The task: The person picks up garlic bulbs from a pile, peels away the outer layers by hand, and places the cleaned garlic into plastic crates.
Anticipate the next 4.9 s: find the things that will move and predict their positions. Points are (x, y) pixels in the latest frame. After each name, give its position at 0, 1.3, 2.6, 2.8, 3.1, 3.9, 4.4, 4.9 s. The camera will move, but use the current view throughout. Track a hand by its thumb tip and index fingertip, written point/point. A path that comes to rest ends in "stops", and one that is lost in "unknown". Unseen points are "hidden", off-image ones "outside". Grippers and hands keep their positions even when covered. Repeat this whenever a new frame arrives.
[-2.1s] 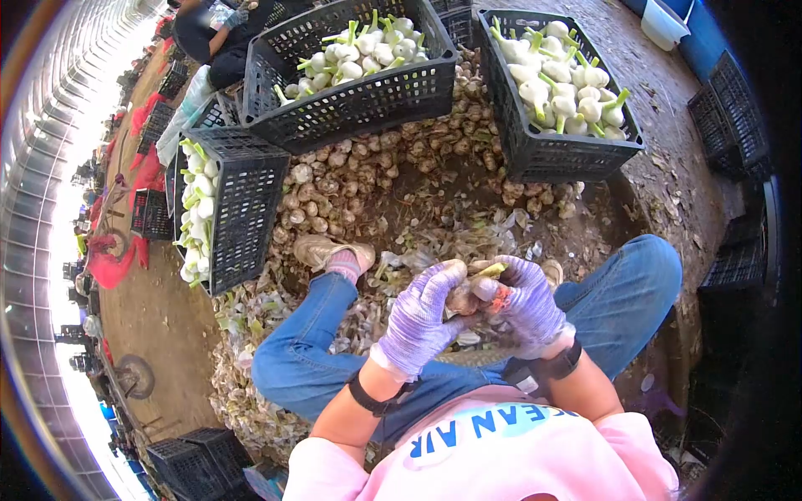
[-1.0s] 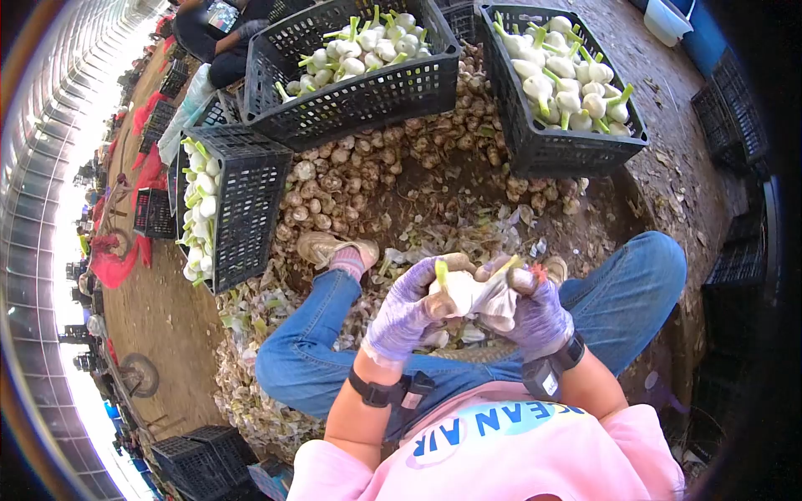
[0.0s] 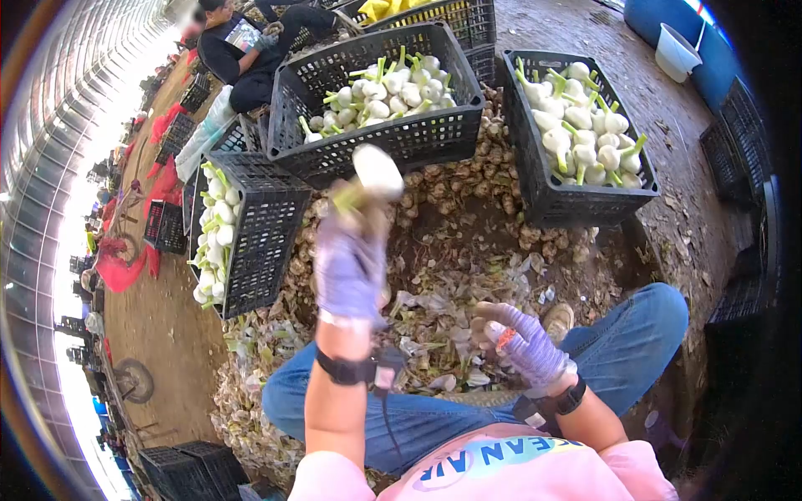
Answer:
garlic bulb with green stem: hidden (443, 239) (480, 323) (478, 326) (472, 327) (473, 322) (460, 322) (489, 220)
left hand: (357, 211)/(360, 190) (450, 251)/(433, 222) (460, 314)/(473, 302) (462, 328)/(473, 301) (461, 326)/(460, 310) (449, 317)/(460, 303) (439, 314)/(450, 298) (466, 235)/(469, 215)
right hand: (490, 331)/(478, 312) (483, 283)/(481, 269) (500, 343)/(492, 321) (561, 320)/(510, 313) (551, 307)/(528, 299) (491, 339)/(500, 321) (537, 288)/(535, 284) (485, 333)/(484, 332)

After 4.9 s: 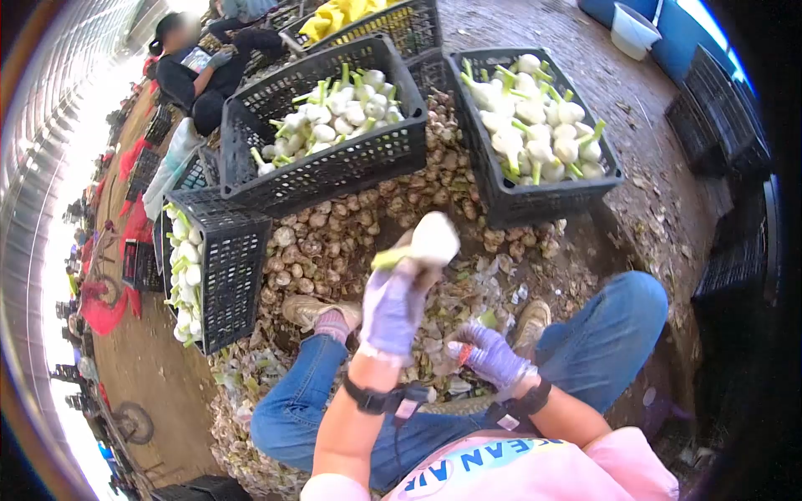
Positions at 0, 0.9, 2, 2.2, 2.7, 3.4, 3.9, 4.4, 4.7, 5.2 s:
garlic bulb with green stem: hidden hidden (426, 359) (417, 362) (423, 372) (428, 359) (405, 358) (423, 336) (411, 318) hidden
left hand: (407, 261)/(413, 237) (295, 234)/(275, 227) (448, 380)/(410, 337) (407, 375)/(411, 335) (420, 378)/(424, 340) (432, 375)/(430, 353) (376, 366)/(385, 342) (394, 336)/(401, 321) (388, 318)/(396, 306) (355, 236)/(343, 230)
right hand: (448, 348)/(450, 346) (459, 326)/(453, 326) (451, 343)/(441, 327) (451, 364)/(443, 346) (504, 340)/(454, 338) (451, 370)/(449, 344) (462, 379)/(452, 368) (445, 366)/(452, 313) (461, 345)/(458, 337) (454, 328)/(453, 332)

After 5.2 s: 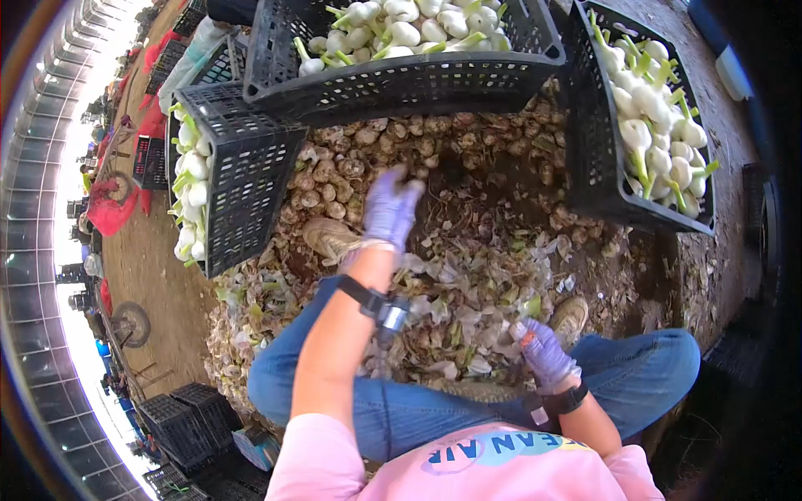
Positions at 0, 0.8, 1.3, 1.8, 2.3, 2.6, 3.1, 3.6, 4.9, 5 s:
garlic bulb with green stem: hidden (461, 247) (510, 406) (495, 387) (498, 386) (500, 392) (508, 398) (498, 399) (515, 400) (513, 412)
left hand: (423, 182)/(404, 165) (474, 289)/(450, 207) (519, 431)/(499, 392) (481, 394)/(512, 360) (488, 400)/(494, 339) (505, 425)/(502, 352) (509, 410)/(516, 380) (491, 416)/(500, 361) (500, 421)/(519, 422) (499, 425)/(507, 412)
right hand: (513, 330)/(507, 330) (506, 321)/(501, 298) (543, 402)/(530, 374) (528, 403)/(532, 379) (578, 388)/(552, 361) (554, 358)/(558, 323) (536, 397)/(531, 373) (537, 404)/(522, 378) (535, 373)/(542, 366) (528, 386)/(532, 377)

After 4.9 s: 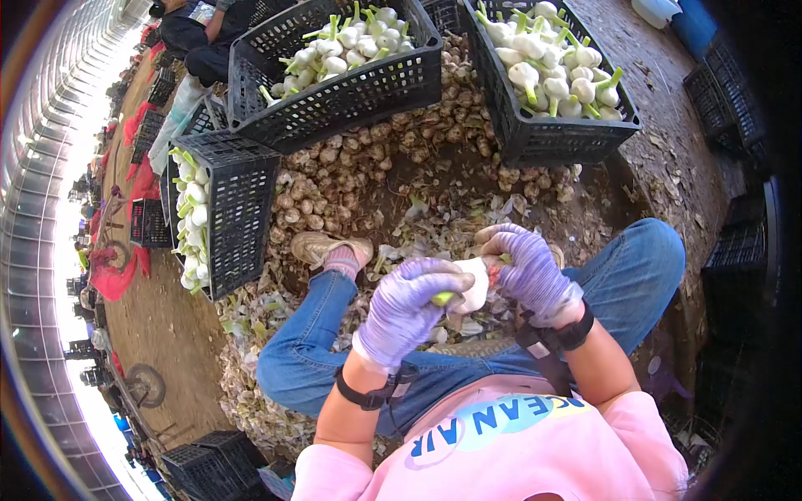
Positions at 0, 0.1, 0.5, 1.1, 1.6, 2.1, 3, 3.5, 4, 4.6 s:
garlic bulb with green stem: (467, 286) (469, 296) (435, 245) hidden hidden hidden hidden hidden hidden hidden
garlic bulb with green stem: hidden hidden hidden hidden (286, 199) (380, 181) (433, 282) (443, 269) stops
left hand: (456, 302)/(466, 287) (448, 294)/(446, 272) (404, 245)/(410, 233) (428, 188)/(426, 176) (293, 204)/(276, 196) (388, 197)/(368, 166) (438, 302)/(434, 258) (417, 254)/(436, 237) (425, 301)/(444, 242) (437, 281)/(430, 242)
right hand: (486, 268)/(488, 259) (484, 281)/(485, 273) (526, 221)/(521, 201) (463, 277)/(458, 268) (458, 267)/(455, 263) (448, 226)/(444, 218) (466, 281)/(455, 275) (477, 266)/(458, 258) (513, 257)/(471, 255) (450, 296)/(464, 262)

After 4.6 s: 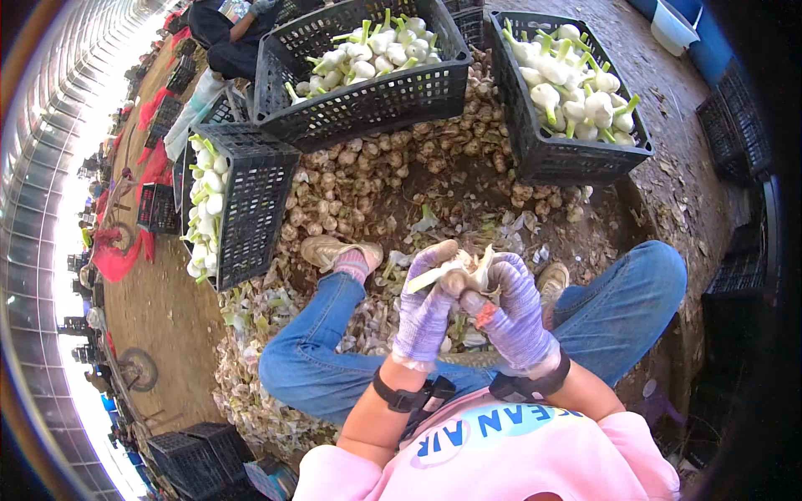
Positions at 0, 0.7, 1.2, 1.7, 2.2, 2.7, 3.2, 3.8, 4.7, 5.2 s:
garlic bulb with green stem: (456, 273) (456, 280) (458, 284) (460, 265) (518, 71) hidden hidden hidden hidden hidden
small garlic bulb with green stem: hidden hidden hidden hidden hidden hidden hidden (444, 255) (459, 288) (459, 285)
left hand: (457, 285)/(450, 248) (463, 297)/(453, 270) (445, 304)/(436, 277) (432, 260)/(443, 245) (490, 121)/(484, 100) (375, 224)/(367, 215) (332, 208)/(323, 195) (448, 277)/(435, 238) (436, 287)/(456, 268) (438, 272)/(454, 264)
right hand: (466, 301)/(482, 270) (490, 290)/(491, 258) (508, 249)/(507, 241) (484, 275)/(481, 248) (495, 270)/(493, 268) (471, 286)/(472, 273) (467, 276)/(479, 260) (468, 241)/(457, 234) (482, 299)/(474, 275) (497, 280)/(475, 275)

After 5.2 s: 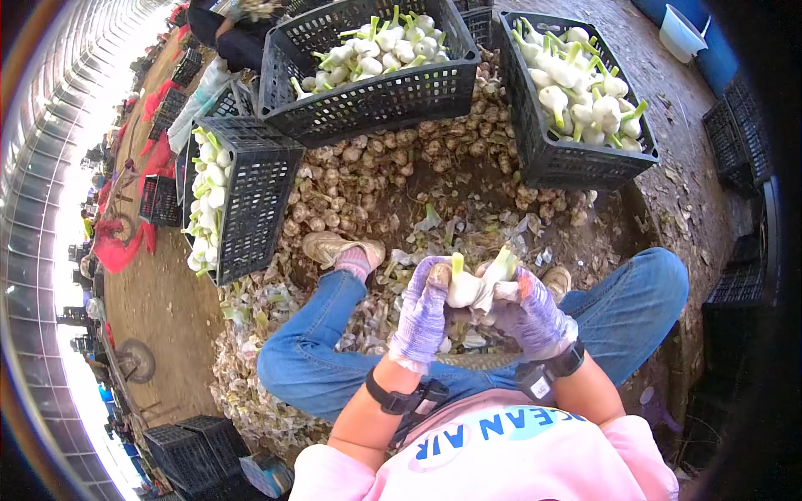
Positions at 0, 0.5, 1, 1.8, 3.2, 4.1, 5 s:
small garlic bulb with green stem: (462, 288) (436, 260) (437, 254) (364, 205) (436, 319) hidden (425, 304)
garlic bulb with green stem: hidden hidden hidden hidden (452, 285) (461, 272) (440, 253)
left hand: (442, 274)/(458, 266) (414, 274)/(416, 247) (415, 258)/(425, 246) (355, 184)/(359, 186) (419, 271)/(458, 266) (447, 293)/(445, 275) (417, 274)/(426, 256)
right hand: (500, 284)/(478, 278) (571, 243)/(543, 231) (445, 311)/(438, 296) (424, 254)/(428, 255) (487, 285)/(477, 272) (541, 244)/(523, 232) (559, 232)/(531, 214)

